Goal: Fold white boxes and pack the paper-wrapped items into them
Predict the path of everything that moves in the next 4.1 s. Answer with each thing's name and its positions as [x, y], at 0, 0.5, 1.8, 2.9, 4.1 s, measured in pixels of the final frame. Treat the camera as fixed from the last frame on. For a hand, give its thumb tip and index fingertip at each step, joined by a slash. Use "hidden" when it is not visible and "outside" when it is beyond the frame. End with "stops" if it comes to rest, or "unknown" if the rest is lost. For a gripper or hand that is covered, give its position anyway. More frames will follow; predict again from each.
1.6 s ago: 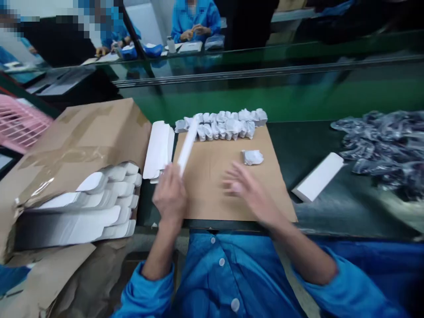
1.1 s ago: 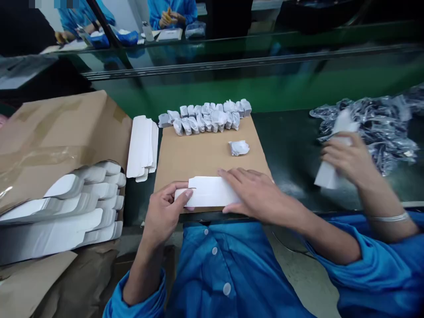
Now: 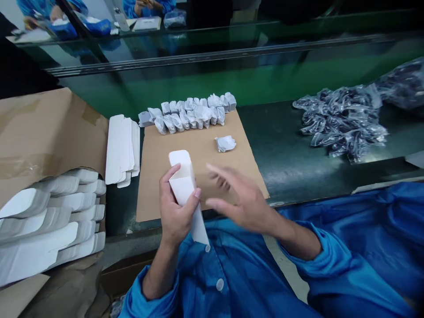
white cardboard box: [187, 196] [204, 211] [209, 216] [197, 192] [188, 193]
paper-wrapped item: [225, 143] [225, 143] [225, 143] [225, 143] [227, 177]
left hand: [202, 186]/[179, 167] [207, 197]/[197, 184] [210, 198]/[190, 170] [207, 192]/[224, 180] [207, 192]/[220, 188]
right hand: [199, 212]/[193, 183] [201, 166]/[202, 173] [202, 203]/[189, 191] [227, 186]/[226, 188] [233, 181]/[225, 174]

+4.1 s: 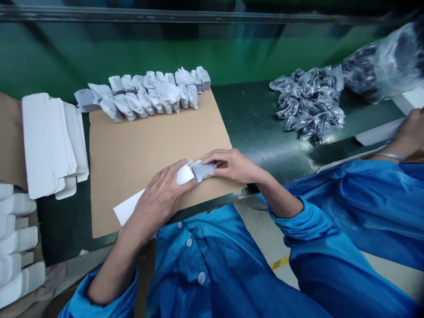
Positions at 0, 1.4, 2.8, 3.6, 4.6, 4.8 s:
white cardboard box: [154, 196] [250, 139] [315, 134] hidden hidden hidden
white cardboard box: [41, 145] [29, 140] [184, 188] [190, 186] [163, 193] [167, 208]
left hand: [181, 188]/[196, 182] [88, 162]/[48, 140] [149, 200]/[154, 185] [158, 194]/[159, 187] [182, 180]/[144, 153] [182, 194]/[162, 170]
right hand: [210, 174]/[201, 166] [260, 109]/[258, 102] [191, 195]/[180, 170] [201, 189]/[192, 167] [171, 210]/[167, 170] [175, 185]/[165, 171]

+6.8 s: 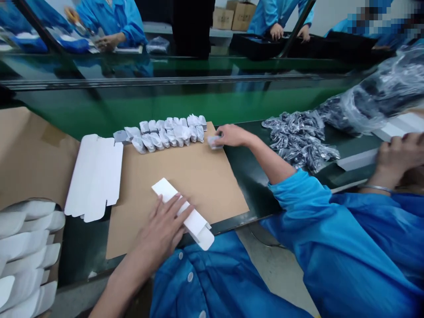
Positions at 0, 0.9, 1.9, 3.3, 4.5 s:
white cardboard box: [182, 212] [168, 214] [159, 221] [250, 173] [254, 175]
white cardboard box: [95, 177] [95, 177] [95, 177] [91, 172] [177, 215]
paper-wrapped item: [215, 141] [220, 171] [202, 203] hidden hidden
left hand: [181, 221]/[191, 206] [192, 208]/[205, 202] [186, 216]/[193, 209] [128, 187]/[99, 170] [154, 217]/[153, 212]
right hand: [212, 141]/[215, 135] [221, 170]/[219, 169] [205, 212]/[196, 194] [255, 149]/[254, 143] [194, 224]/[183, 197]

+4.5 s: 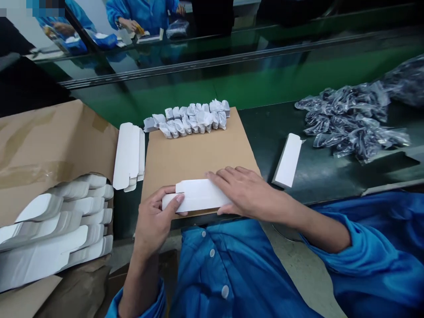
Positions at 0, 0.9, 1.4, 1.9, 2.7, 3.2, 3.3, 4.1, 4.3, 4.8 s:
white cardboard box: [202, 194] [215, 157] [199, 204] [201, 210] [201, 200] [197, 192] [195, 189] [179, 191] [175, 193] [180, 194]
paper-wrapped item: [222, 119] [222, 119] [222, 119] [222, 119] [222, 119] [210, 133] [221, 163] [218, 184] [211, 183] hidden
left hand: [182, 194]/[180, 190] [177, 196]/[161, 171] [207, 196]/[193, 178] [212, 197]/[193, 176] [194, 175]/[181, 167] [201, 203]/[212, 187] [204, 200]/[208, 184] [205, 193]/[214, 197] [203, 190]/[213, 193] [212, 187]/[218, 177]
right hand: [218, 204]/[208, 179] [224, 177]/[220, 157] [207, 185]/[198, 176] [198, 184]/[200, 178] [201, 158]/[192, 145] [208, 138]/[204, 133] [216, 155]/[215, 157] [225, 186]/[215, 179] [218, 184]/[208, 176] [210, 182]/[207, 163]

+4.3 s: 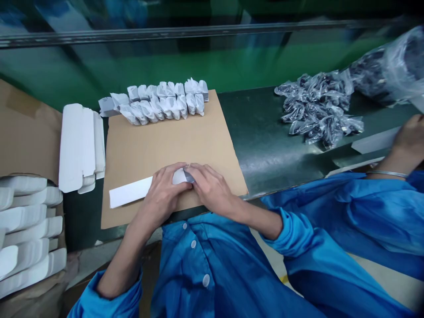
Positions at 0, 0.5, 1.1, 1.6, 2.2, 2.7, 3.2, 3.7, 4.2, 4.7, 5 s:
white cardboard box: [149, 188] [156, 189] [278, 128] stops
white cardboard box: [76, 147] [76, 147] [73, 142] [84, 148] [199, 182] [194, 180] [197, 182] [194, 191] [201, 182] [166, 190] [172, 192]
left hand: [179, 184]/[190, 186] [188, 181]/[194, 169] [85, 165]/[87, 163] [80, 179]/[74, 166] [159, 183]/[142, 158] [159, 183]/[157, 174] [163, 183]/[160, 178] [167, 198]/[168, 187] [158, 188]/[156, 176] [178, 175]/[149, 148] [167, 178]/[147, 147]
right hand: [195, 177]/[184, 168] [186, 176]/[181, 155] [256, 125]/[255, 110] [248, 147]/[237, 141] [211, 191]/[204, 181] [200, 188]/[186, 166] [203, 189]/[190, 168] [205, 199]/[189, 176] [212, 178]/[202, 166] [174, 215]/[163, 193] [177, 190]/[174, 154]

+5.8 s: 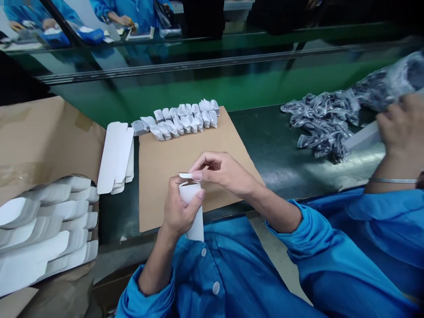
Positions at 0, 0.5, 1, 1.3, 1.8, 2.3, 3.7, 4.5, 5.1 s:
white cardboard box: [192, 206] [190, 203] [187, 203] [189, 205] [187, 183] [182, 193] [178, 195] [268, 152] [266, 157]
white cardboard box: [115, 157] [115, 157] [115, 157] [115, 157] [115, 157] [115, 157] [115, 157] [113, 150] [182, 164]
paper-wrapped item: [213, 118] [213, 118] [213, 118] [213, 118] [213, 118] [224, 115] [210, 183] hidden hidden
left hand: [201, 191]/[188, 179] [205, 188]/[172, 164] [200, 191]/[185, 165] [196, 185]/[186, 166] [174, 178]/[149, 160] [198, 192]/[214, 183] [200, 194]/[211, 195] [134, 169]/[116, 156] [194, 204]/[174, 180]
right hand: [189, 176]/[193, 174] [191, 179]/[188, 177] [192, 197]/[183, 185] [193, 192]/[181, 177] [210, 184]/[197, 178] [226, 124]/[219, 116] [214, 185]/[205, 174] [279, 129]/[273, 121] [184, 172]/[181, 165]

